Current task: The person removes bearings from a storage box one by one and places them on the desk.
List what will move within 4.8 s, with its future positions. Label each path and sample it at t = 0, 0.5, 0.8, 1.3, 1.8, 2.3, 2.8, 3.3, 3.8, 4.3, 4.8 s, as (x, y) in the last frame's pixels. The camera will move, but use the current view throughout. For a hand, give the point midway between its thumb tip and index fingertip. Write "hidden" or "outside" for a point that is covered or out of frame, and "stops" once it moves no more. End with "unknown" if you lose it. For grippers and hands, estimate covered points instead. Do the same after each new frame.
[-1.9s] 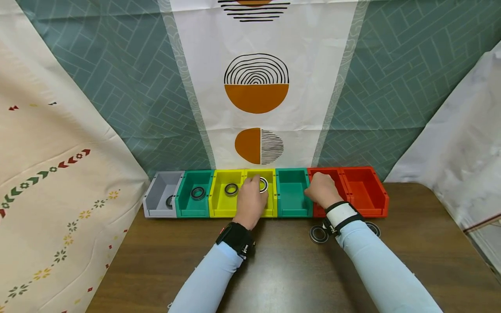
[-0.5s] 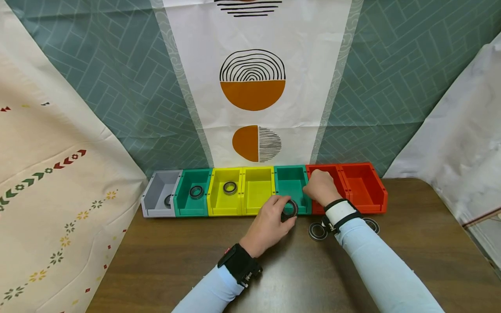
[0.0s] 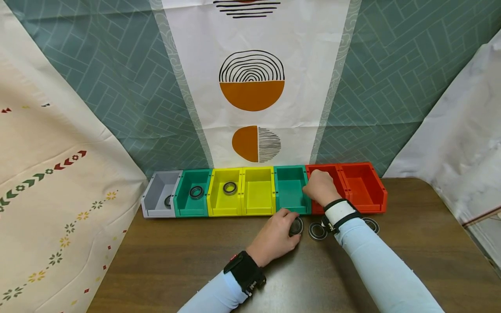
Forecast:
left hand: (297, 225) (299, 234) (296, 234) (296, 235) (278, 199) (240, 177) (233, 179) (233, 182) (233, 187) (234, 189) (234, 194)

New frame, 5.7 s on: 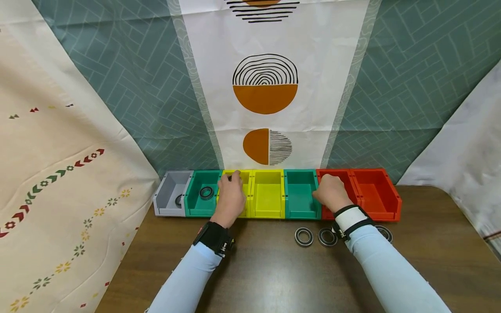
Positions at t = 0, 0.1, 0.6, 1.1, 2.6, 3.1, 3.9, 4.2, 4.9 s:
black and silver ball bearing: (231, 179) (231, 178) (250, 180) (255, 187) (273, 215) (277, 225) (280, 233) stops
left hand: (238, 177) (239, 175) (253, 178) (260, 183) (276, 215) (280, 225) (283, 235) stops

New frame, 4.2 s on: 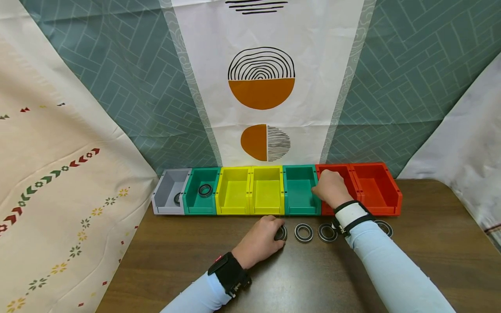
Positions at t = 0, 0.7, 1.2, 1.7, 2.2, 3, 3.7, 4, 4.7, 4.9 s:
left hand: (282, 234) (283, 236) (270, 207) (233, 175) (211, 173) (209, 183) (209, 187) (209, 189) stops

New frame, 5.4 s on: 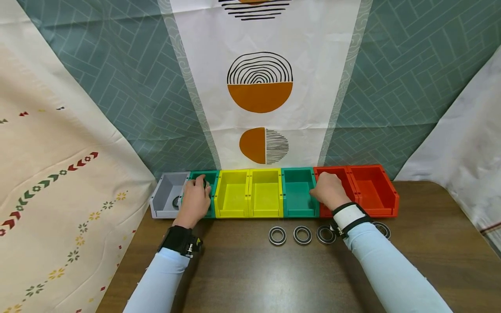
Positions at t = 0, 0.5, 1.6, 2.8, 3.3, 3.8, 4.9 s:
black and silver ball bearing: (204, 183) (208, 180) (239, 207) (250, 231) (253, 235) stops
left hand: (204, 181) (210, 176) (245, 207) (253, 232) (256, 237) stops

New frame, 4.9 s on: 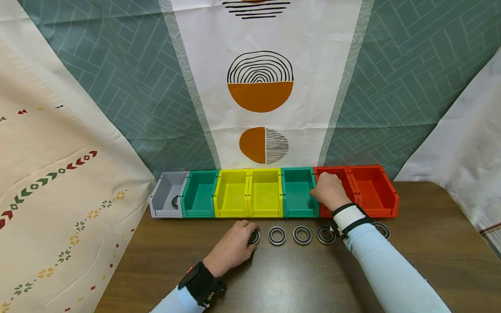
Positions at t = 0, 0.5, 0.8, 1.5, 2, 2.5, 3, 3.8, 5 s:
black and silver ball bearing: (176, 202) (176, 202) (176, 202) hidden hidden (175, 199) (175, 199) (175, 199) (169, 180)
left hand: (255, 240) (244, 217) (217, 189) (172, 178) (172, 189) (173, 194) (177, 196) (174, 199) (167, 176)

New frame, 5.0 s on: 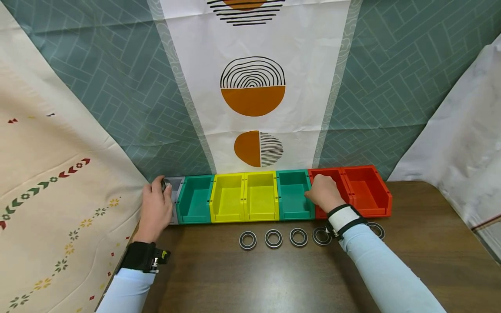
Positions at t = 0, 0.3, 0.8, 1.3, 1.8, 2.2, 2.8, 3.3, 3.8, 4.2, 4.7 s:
black and silver ball bearing: (164, 185) (170, 182) (190, 184) (202, 195) (210, 209) (213, 219) (219, 230) (221, 237) (223, 240) stops
left hand: (162, 182) (171, 179) (191, 184) (204, 196) (213, 211) (217, 220) (223, 231) (226, 237) (225, 240) stops

